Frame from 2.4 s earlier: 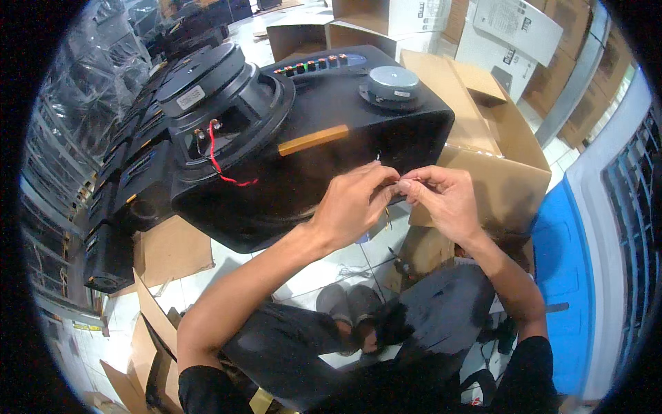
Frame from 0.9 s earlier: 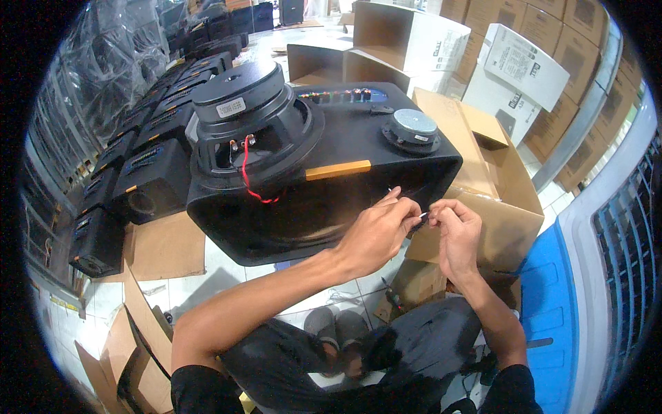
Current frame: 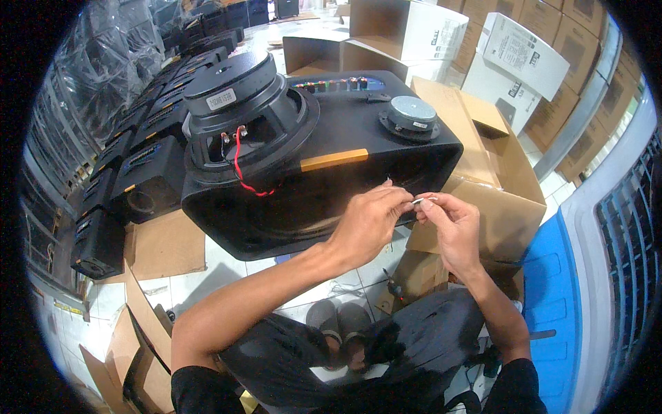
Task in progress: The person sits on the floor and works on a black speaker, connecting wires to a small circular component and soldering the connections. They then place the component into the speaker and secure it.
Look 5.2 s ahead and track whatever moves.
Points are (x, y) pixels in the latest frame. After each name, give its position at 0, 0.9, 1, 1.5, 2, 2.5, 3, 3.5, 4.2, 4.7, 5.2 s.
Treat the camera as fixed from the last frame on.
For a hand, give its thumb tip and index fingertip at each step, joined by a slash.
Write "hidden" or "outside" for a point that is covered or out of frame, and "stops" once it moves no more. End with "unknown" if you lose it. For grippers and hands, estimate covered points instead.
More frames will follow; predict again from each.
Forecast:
thin white wire: (417, 201) (415, 216) (415, 220) (418, 207) (420, 211) (424, 214) (427, 216) (424, 217) (422, 207) (417, 226) (416, 218)
left hand: (405, 208)/(411, 199) (394, 226)/(403, 221) (403, 221)/(407, 215) (405, 213)/(409, 196) (414, 224)/(413, 211) (415, 221)/(413, 207) (417, 222)/(417, 212) (406, 232)/(415, 219) (411, 210)/(412, 188) (399, 226)/(411, 209) (401, 209)/(408, 194)
right hand: (424, 206)/(416, 200) (425, 220)/(426, 216) (426, 231)/(428, 230) (434, 214)/(430, 214) (431, 215)/(428, 213) (435, 218)/(434, 214) (435, 225)/(437, 217) (438, 218)/(440, 214) (443, 214)/(448, 214) (435, 227)/(440, 226) (434, 232)/(440, 232)

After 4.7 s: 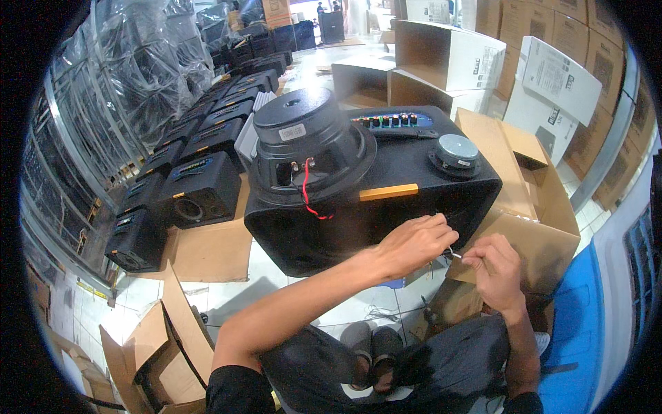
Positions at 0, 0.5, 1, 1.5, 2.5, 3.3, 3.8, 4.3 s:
thin white wire: (455, 254) (455, 246) (473, 233) (459, 245) (448, 179) (458, 168) (460, 167) (465, 172)
left hand: (438, 253)/(451, 238) (442, 238)/(449, 224) (442, 241)/(450, 231) (442, 239)/(447, 229) (446, 190)/(437, 192) (454, 176)/(446, 172) (452, 173)/(449, 144) (453, 176)/(453, 147)
right hand: (471, 256)/(475, 255) (470, 260)/(475, 260) (493, 237)/(496, 237) (474, 255)/(481, 254) (457, 170)/(454, 131) (471, 167)/(468, 159) (472, 166)/(471, 158) (477, 174)/(478, 168)

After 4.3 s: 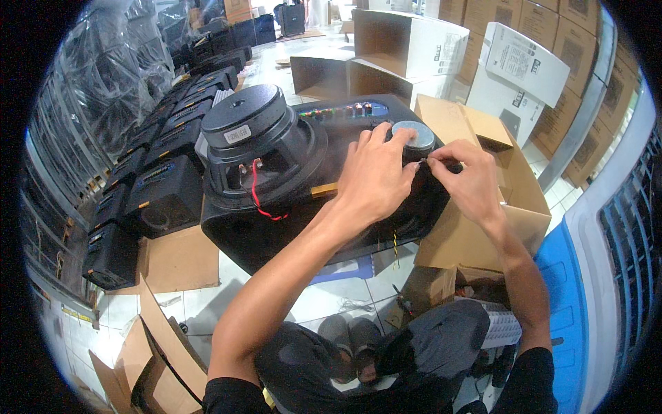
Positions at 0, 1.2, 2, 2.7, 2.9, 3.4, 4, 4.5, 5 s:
left hand: (409, 165)/(408, 135) (413, 170)/(416, 135) (418, 169)/(418, 135) (420, 173)/(417, 140) (419, 168)/(416, 136) (419, 168)/(417, 137) (418, 168)/(417, 135) (417, 168)/(416, 134) (433, 158)/(397, 113)
right hand: (435, 162)/(436, 155) (435, 165)/(439, 160) (437, 157)/(444, 166) (449, 158)/(449, 160) (442, 167)/(440, 157) (442, 160)/(449, 161) (445, 166)/(441, 155) (437, 161)/(440, 158) (447, 153)/(444, 142)

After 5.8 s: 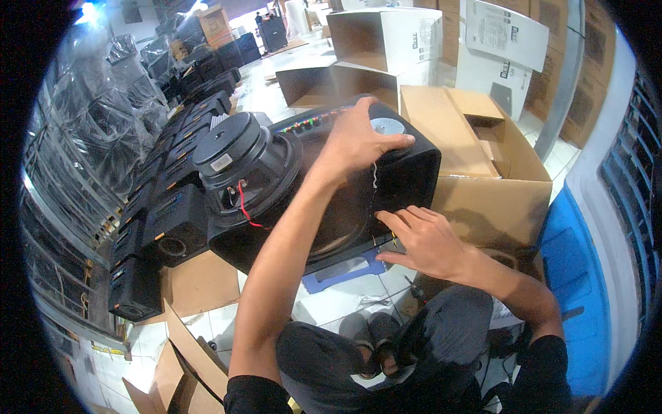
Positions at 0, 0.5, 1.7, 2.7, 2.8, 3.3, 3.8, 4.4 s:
small round silver-backed tweeter: (388, 130) (388, 133) (396, 141) stops
thin black wire: (372, 210) (384, 211) (418, 144) hidden hidden (393, 208) (403, 211) (426, 142)
left hand: (400, 139)/(375, 107) (392, 141)/(382, 115) (391, 153)/(400, 125) stops
right hand: (384, 254)/(383, 215) (400, 239)/(385, 223) (424, 137)/(419, 135) (421, 137)/(423, 142) (420, 139)/(425, 143) (435, 153)/(435, 149) (428, 224)/(424, 214) (432, 138)/(430, 135)

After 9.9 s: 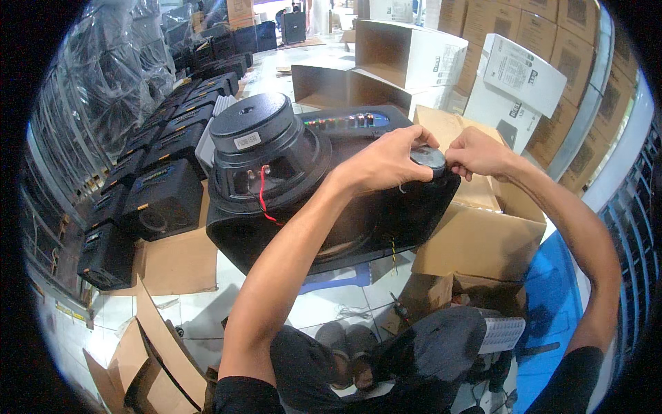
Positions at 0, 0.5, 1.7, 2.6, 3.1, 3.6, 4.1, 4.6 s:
right hand: (445, 159)/(454, 172) (441, 159)/(450, 165) (453, 173)/(450, 164) (454, 165)/(463, 170) (455, 161)/(461, 168) (451, 163)/(455, 168) (449, 164)/(452, 165) (482, 164)/(482, 176)

